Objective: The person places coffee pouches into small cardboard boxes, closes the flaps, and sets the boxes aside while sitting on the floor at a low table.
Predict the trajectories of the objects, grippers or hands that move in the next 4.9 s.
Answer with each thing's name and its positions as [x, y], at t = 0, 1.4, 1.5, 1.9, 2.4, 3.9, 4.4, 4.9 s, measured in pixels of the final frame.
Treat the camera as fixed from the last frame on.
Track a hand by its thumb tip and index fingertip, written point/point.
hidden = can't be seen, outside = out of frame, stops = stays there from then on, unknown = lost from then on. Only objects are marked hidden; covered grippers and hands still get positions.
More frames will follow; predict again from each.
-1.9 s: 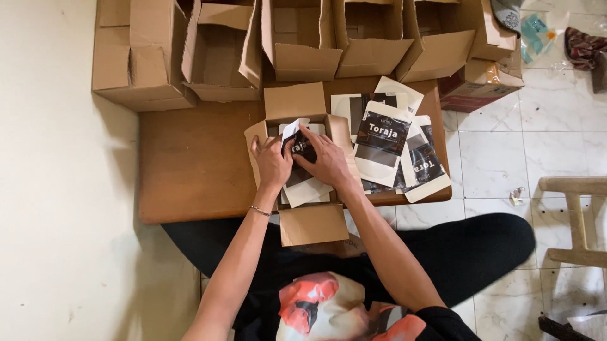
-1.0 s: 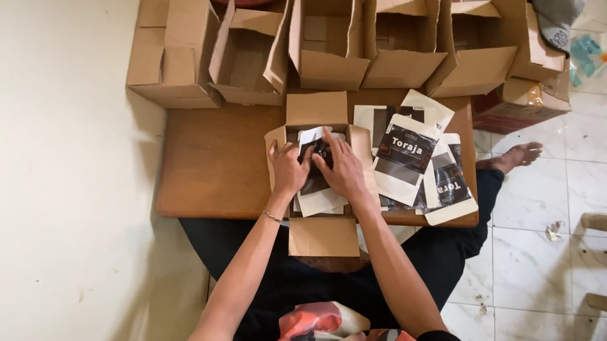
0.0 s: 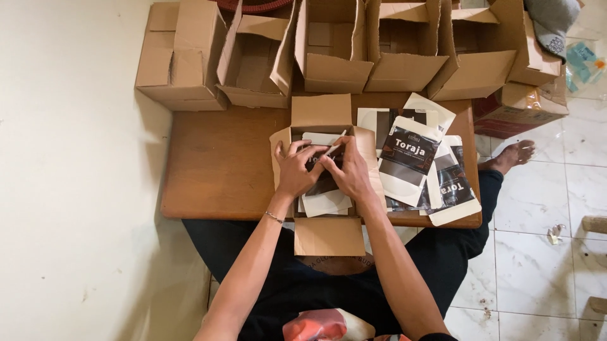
black and white Toraja coffee pouch: [327, 170] [340, 171] [340, 171] [338, 173] [334, 170] [333, 167] [332, 166] [334, 170]
left hand: [325, 158]/[329, 149] [325, 151]/[317, 147] [323, 149]/[316, 149] [324, 149]/[310, 155] [321, 148]/[306, 153] [316, 143]/[305, 144] [318, 144]/[306, 146] [318, 148]/[306, 149]
right hand: [320, 156]/[336, 144] [366, 146]/[353, 131] [367, 144]/[355, 129] [364, 147]/[352, 132] [362, 141]/[349, 139] [358, 137]/[347, 149] [353, 136]/[342, 131] [355, 148]/[345, 139]

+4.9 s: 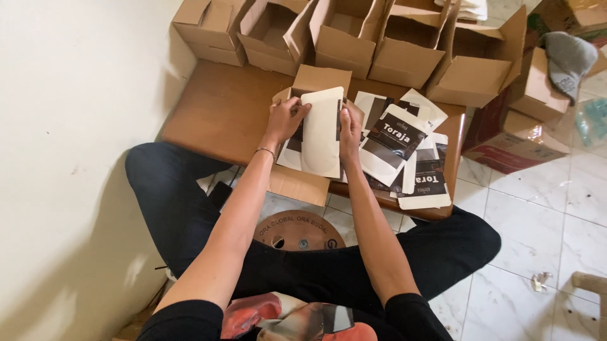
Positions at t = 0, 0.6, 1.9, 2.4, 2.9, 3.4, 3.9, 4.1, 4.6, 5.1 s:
black and white Toraja coffee pouch: [322, 133] [319, 136] [316, 122] stops
left hand: [311, 106]/[302, 110] [308, 108]/[302, 108] [304, 100]/[301, 98] [304, 99]/[300, 98] [302, 89]/[297, 100] [300, 87]/[298, 97] [300, 88]/[297, 98] [298, 86]/[299, 91] [300, 90]/[298, 93] [297, 91]/[298, 95]
right hand: [343, 112]/[337, 104] [341, 120]/[335, 121] [327, 106]/[346, 86] [329, 103]/[343, 89] [337, 95]/[340, 108] [336, 94]/[338, 107] [333, 95]/[338, 104] [337, 97]/[338, 105] stops

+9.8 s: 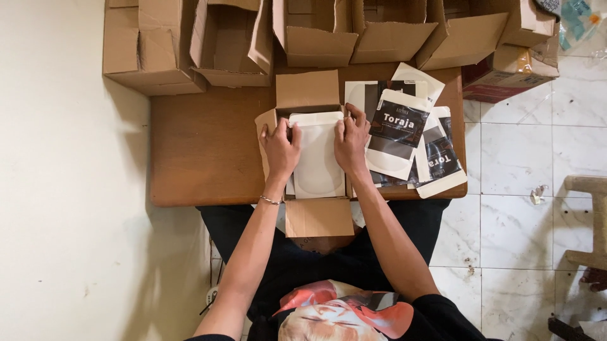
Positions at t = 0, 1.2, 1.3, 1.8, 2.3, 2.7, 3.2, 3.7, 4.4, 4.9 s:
right hand: [339, 121]/[341, 127] [337, 124]/[339, 130] [337, 124]/[340, 129] [336, 123]/[338, 128] [336, 124]/[339, 129] [337, 124]/[340, 129] [339, 120]/[340, 127] [338, 120]/[341, 128] [324, 125]/[341, 128] [323, 125]/[341, 128]

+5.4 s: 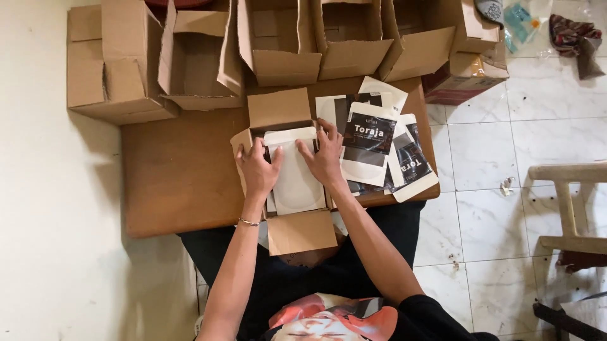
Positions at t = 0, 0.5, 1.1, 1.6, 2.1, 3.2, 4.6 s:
left hand: [282, 148]/[268, 146] [275, 145]/[269, 146] [282, 148]/[269, 146] [280, 146]/[269, 146] [281, 145]/[269, 145] [273, 140]/[272, 150] [272, 142]/[272, 145]
right hand: [297, 141]/[314, 144] [301, 139]/[314, 142] [295, 141]/[314, 143] [297, 142]/[315, 142] [297, 138]/[315, 140] [313, 130]/[315, 137] [318, 130]/[315, 137]

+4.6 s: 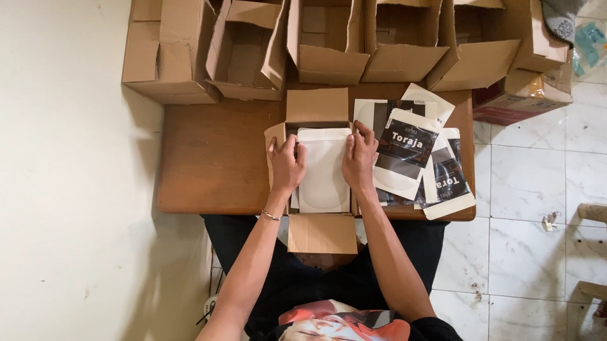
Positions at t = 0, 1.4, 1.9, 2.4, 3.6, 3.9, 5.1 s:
left hand: [303, 143]/[302, 146] [305, 142]/[301, 147] [312, 145]/[302, 148] [310, 143]/[302, 148] [316, 145]/[302, 149] [308, 139]/[300, 149] [312, 144]/[314, 147]
right hand: [351, 136]/[347, 143] [346, 137]/[345, 144] [343, 137]/[347, 148] [335, 139]/[347, 148] [327, 142]/[347, 149] [341, 138]/[343, 151] [319, 153]/[336, 134]

